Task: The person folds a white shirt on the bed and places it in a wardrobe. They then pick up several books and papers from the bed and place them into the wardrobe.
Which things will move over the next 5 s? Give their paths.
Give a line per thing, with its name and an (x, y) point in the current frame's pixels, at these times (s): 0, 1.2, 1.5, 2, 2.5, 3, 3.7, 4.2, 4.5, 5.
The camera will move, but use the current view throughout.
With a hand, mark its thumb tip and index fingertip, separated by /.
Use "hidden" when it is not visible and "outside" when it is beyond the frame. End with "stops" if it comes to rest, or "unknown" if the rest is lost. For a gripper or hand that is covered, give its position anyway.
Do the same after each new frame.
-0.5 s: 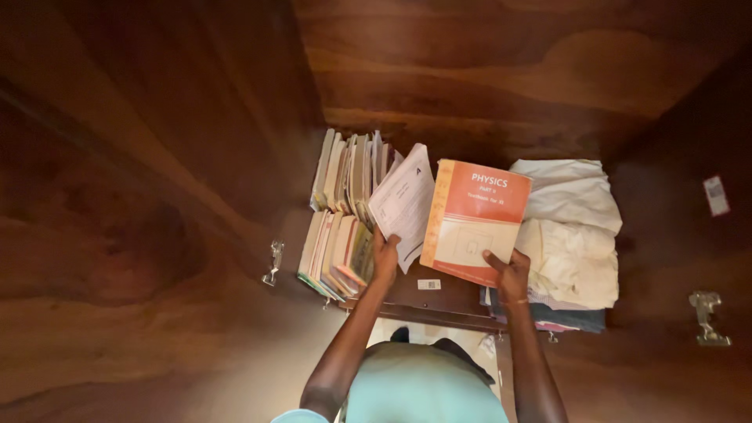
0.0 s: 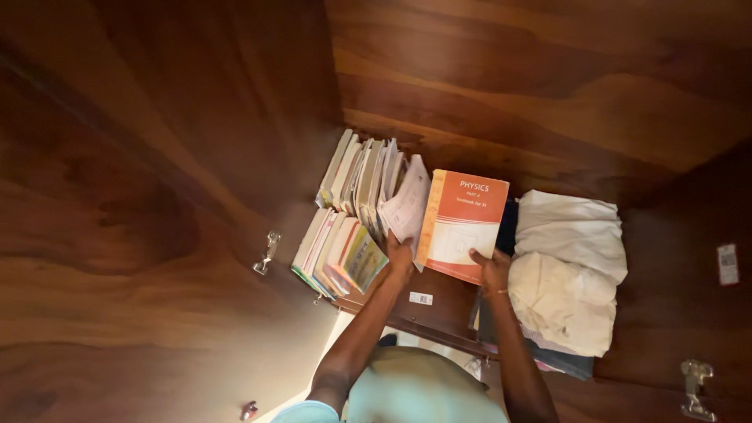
white paper booklet: (405, 206) (408, 195) (398, 193) (393, 179) (392, 189) stops
orange physics textbook: (464, 226) (463, 234) (445, 217) (421, 205) (404, 196) (410, 214) (404, 193) (409, 201) stops
left hand: (413, 236)/(399, 216) (399, 230)/(399, 229) (401, 224)/(397, 232) (402, 225)/(398, 231) (402, 223)/(396, 232) (404, 222)/(397, 235) (402, 223)/(388, 237) (396, 232)/(391, 241) (384, 248)/(390, 251) (354, 281)/(377, 265)
right hand: (471, 251)/(474, 243) (477, 258)/(478, 249) (462, 234)/(462, 227) (433, 209)/(437, 206) (409, 197)/(427, 184) (414, 224)/(413, 228) (401, 215)/(401, 215) (414, 218)/(414, 214) (426, 225)/(425, 222) (457, 233)/(442, 222)

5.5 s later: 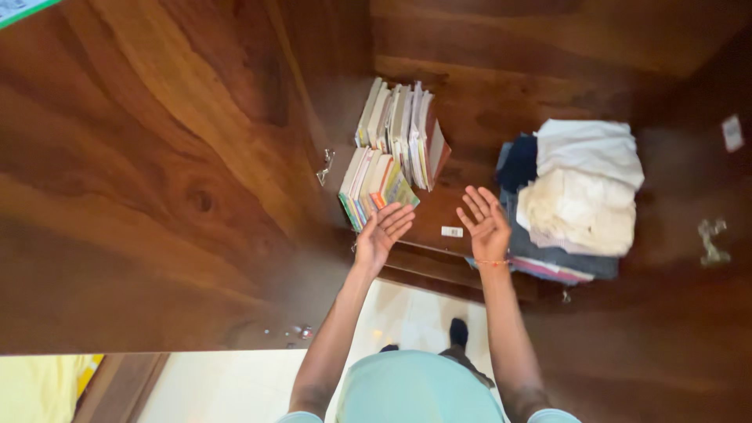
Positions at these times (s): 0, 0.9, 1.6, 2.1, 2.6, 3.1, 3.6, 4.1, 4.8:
left hand: (372, 211)/(398, 204) (280, 358)/(321, 349) outside outside outside outside outside outside outside
right hand: (497, 203)/(481, 189) (481, 411)/(471, 374) outside outside outside outside outside outside outside

